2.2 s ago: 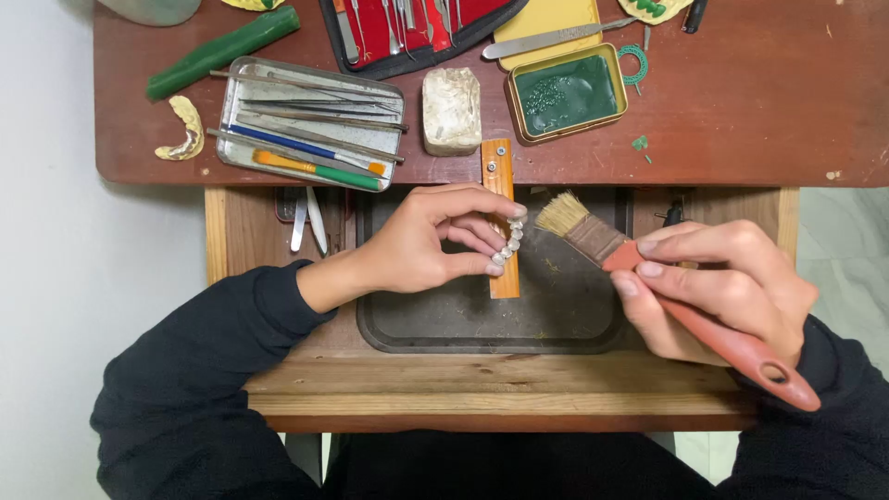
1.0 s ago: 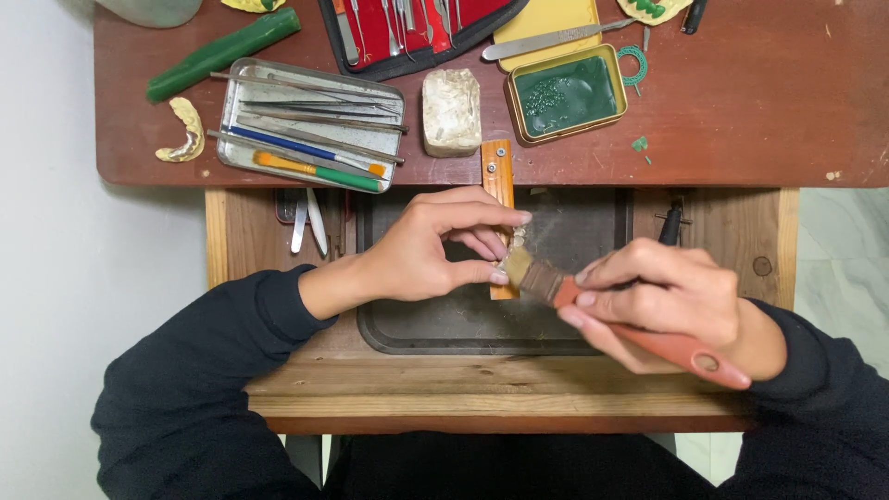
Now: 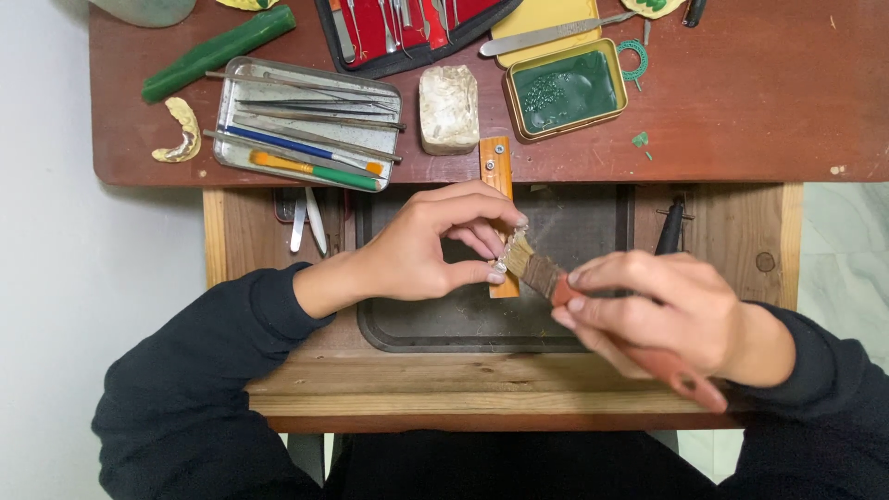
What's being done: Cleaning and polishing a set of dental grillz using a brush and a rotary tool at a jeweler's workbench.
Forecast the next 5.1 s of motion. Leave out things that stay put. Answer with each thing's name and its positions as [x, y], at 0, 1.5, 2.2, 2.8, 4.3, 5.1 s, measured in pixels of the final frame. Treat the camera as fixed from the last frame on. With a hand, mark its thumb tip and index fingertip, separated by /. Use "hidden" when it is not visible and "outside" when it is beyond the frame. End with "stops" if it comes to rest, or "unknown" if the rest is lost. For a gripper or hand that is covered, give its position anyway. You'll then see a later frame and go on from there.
orange-handled bristle brush: [600, 314] [624, 271] [662, 304] [606, 290] [612, 314] [615, 318]
silver dental grillz: [510, 244] [507, 250] [511, 240] [505, 247] [508, 250] [500, 266]
right hand: [563, 311]/[575, 304] [564, 260]/[586, 239] [598, 279]/[631, 268] [557, 272]/[571, 259] [554, 315]/[570, 301] [566, 314]/[568, 304]

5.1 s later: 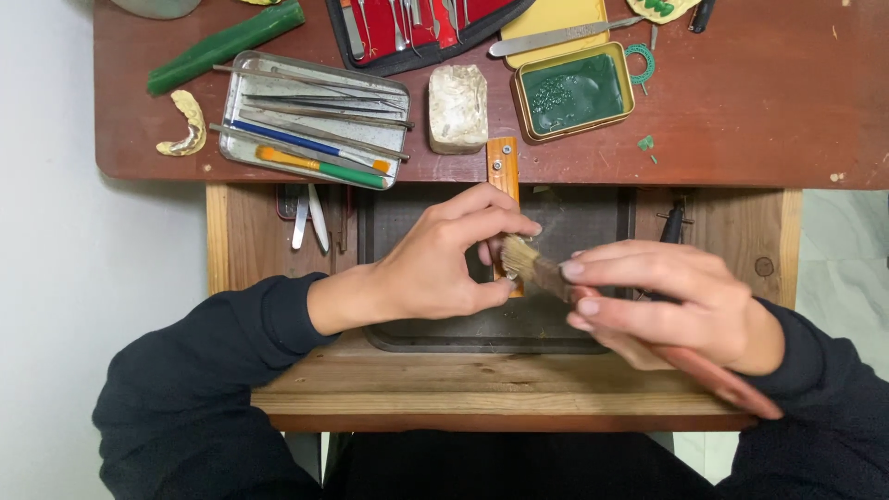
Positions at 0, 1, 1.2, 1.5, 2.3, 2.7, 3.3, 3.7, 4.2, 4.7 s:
orange-handled bristle brush: [628, 321] [654, 308] [641, 294] [656, 301] [642, 301] [633, 315] [704, 306] [663, 317] [671, 310] [672, 305]
silver dental grillz: [510, 267] [511, 260] [512, 260] [510, 258] [513, 267] [513, 260] [523, 240] [519, 232] stops
left hand: [506, 283]/[533, 237] [514, 291]/[533, 239] [516, 292]/[531, 240] [512, 289]/[530, 238] [505, 287]/[535, 244] [508, 289]/[535, 242] [500, 275]/[522, 214] [497, 264]/[515, 204] [492, 269]/[516, 210] [508, 274]/[522, 215]
right hand: [577, 316]/[580, 307] [586, 282]/[614, 283] [583, 271]/[603, 268] [593, 283]/[616, 278] [583, 288]/[607, 292] [576, 299]/[592, 291] [635, 293]/[670, 288] [600, 302]/[624, 293] [610, 288]/[634, 289] [609, 287]/[632, 284]

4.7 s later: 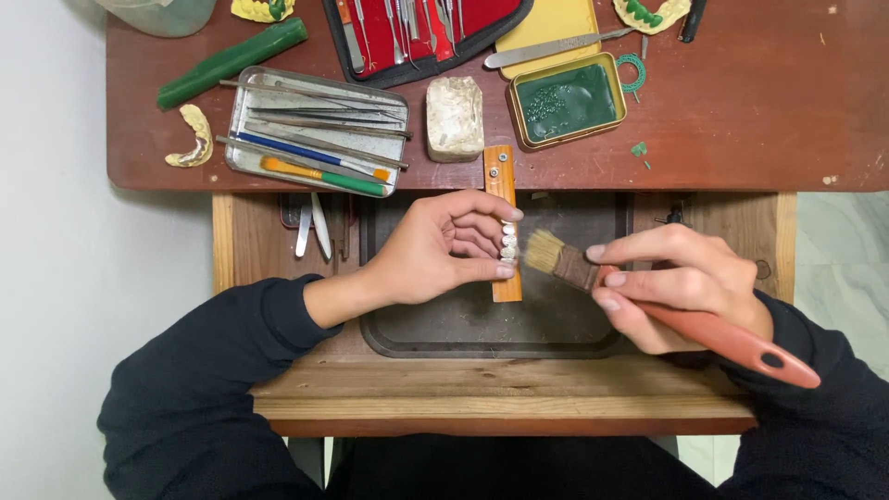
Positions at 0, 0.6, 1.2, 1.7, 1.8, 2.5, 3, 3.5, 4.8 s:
orange-handled bristle brush: [658, 304] [636, 308] [644, 304] [627, 308] [680, 322] [632, 318] [600, 327] [634, 340] [626, 323]
left hand: [502, 278]/[515, 221] [506, 282]/[521, 236] [507, 283]/[525, 240] [512, 279]/[516, 224] [509, 274]/[515, 219] [504, 271]/[513, 216] [508, 279]/[513, 220] [508, 277]/[512, 225] [499, 280]/[508, 233]
right hand: [599, 288]/[620, 284] [578, 300]/[599, 289] [592, 300]/[612, 290] [576, 296]/[582, 286] [621, 310]/[622, 297] [602, 314]/[599, 302] [567, 312]/[567, 303] [578, 316]/[586, 317] [577, 284]/[607, 304]

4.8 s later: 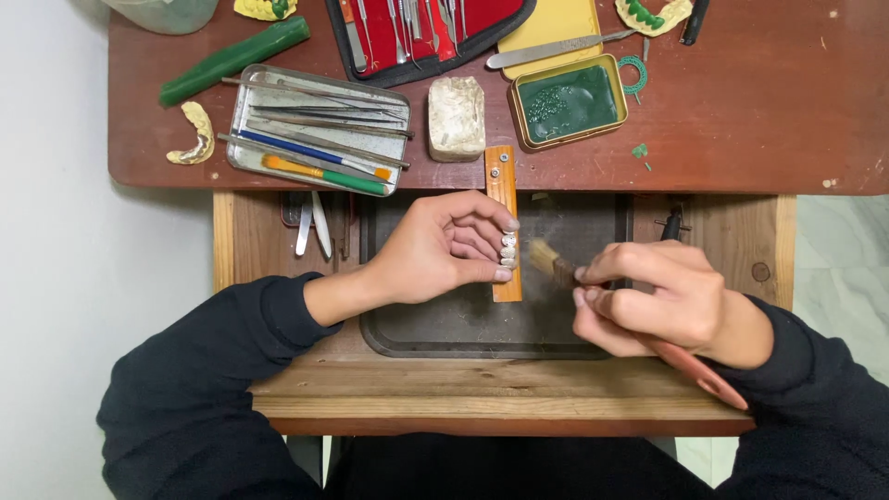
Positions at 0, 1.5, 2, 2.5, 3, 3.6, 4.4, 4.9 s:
orange-handled bristle brush: [628, 319] [725, 93] [700, 92] stops
silver dental grillz: [508, 249] [511, 226] [514, 227] [526, 228] [543, 274] [538, 268] [538, 272] [528, 328]
left hand: [500, 280]/[509, 232] [498, 259]/[488, 249] [499, 261]/[492, 250] [498, 258]/[508, 205] [505, 277]/[536, 255] [526, 289]/[525, 231] [514, 261]/[506, 241] [519, 325]/[529, 312]
right hand: [578, 283]/[608, 302] [724, 95]/[719, 80] [724, 165]/[767, 153] [637, 303]/[605, 260] [559, 276]/[559, 244] [569, 270]/[569, 268] [559, 262]/[555, 256] [555, 314]/[547, 307]

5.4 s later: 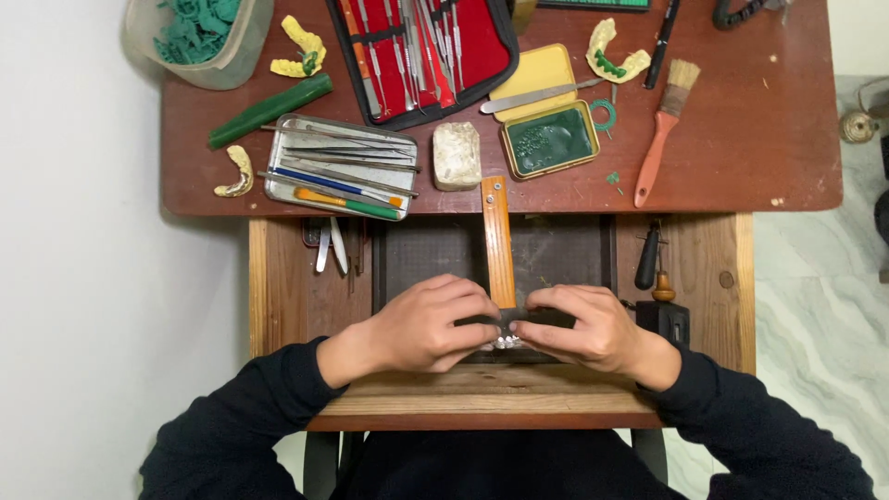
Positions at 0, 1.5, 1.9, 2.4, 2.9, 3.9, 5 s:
silver dental grillz: [507, 340] [482, 229] [476, 229] [482, 240] [483, 252] [482, 260] [479, 252]
left hand: [490, 338]/[494, 331] [469, 227]/[472, 216] [464, 228]/[464, 213] [466, 251]/[459, 234] [471, 271]/[460, 247] [478, 278]/[463, 263] [471, 265]/[454, 240]
right hand: [523, 332]/[524, 327] [500, 221]/[504, 218] [498, 221]/[503, 222] [502, 238]/[496, 213] [503, 252]/[495, 219] [502, 253]/[484, 237] [503, 249]/[494, 227]

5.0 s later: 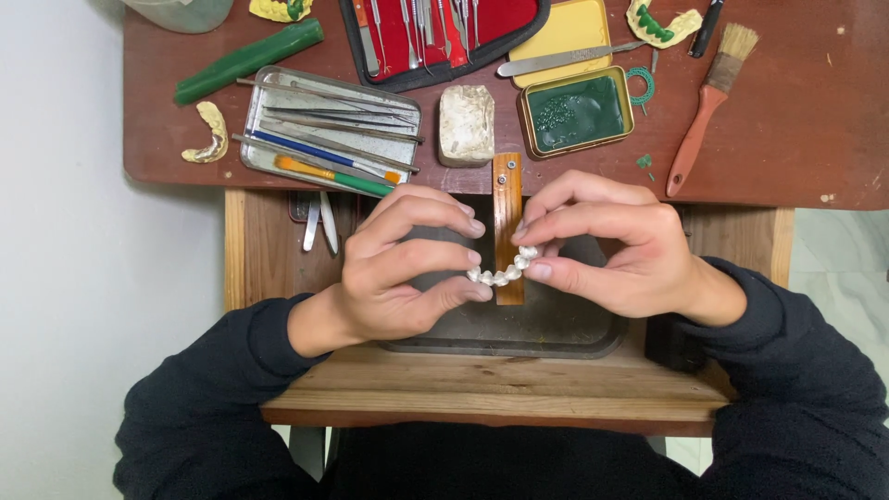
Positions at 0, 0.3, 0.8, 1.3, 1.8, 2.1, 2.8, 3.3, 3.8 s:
silver dental grillz: [504, 275] [507, 270] [501, 257] [502, 252] [497, 253] [500, 261] [489, 264] [487, 272] [498, 284]
left hand: [494, 290]/[475, 262] [490, 292]/[475, 266] [498, 296]/[478, 278] [497, 292]/[483, 274] [488, 270]/[480, 233] [496, 280]/[497, 240] [482, 266]/[482, 241] [486, 277]/[488, 247] [485, 282]/[493, 254]
right hand: [534, 270]/[525, 243] [535, 276]/[535, 257] [539, 257]/[543, 264] [534, 261]/[531, 255] [524, 270]/[523, 252] [525, 269]/[519, 255] [518, 270]/[509, 251] [516, 289]/[512, 250] [511, 298]/[522, 268]

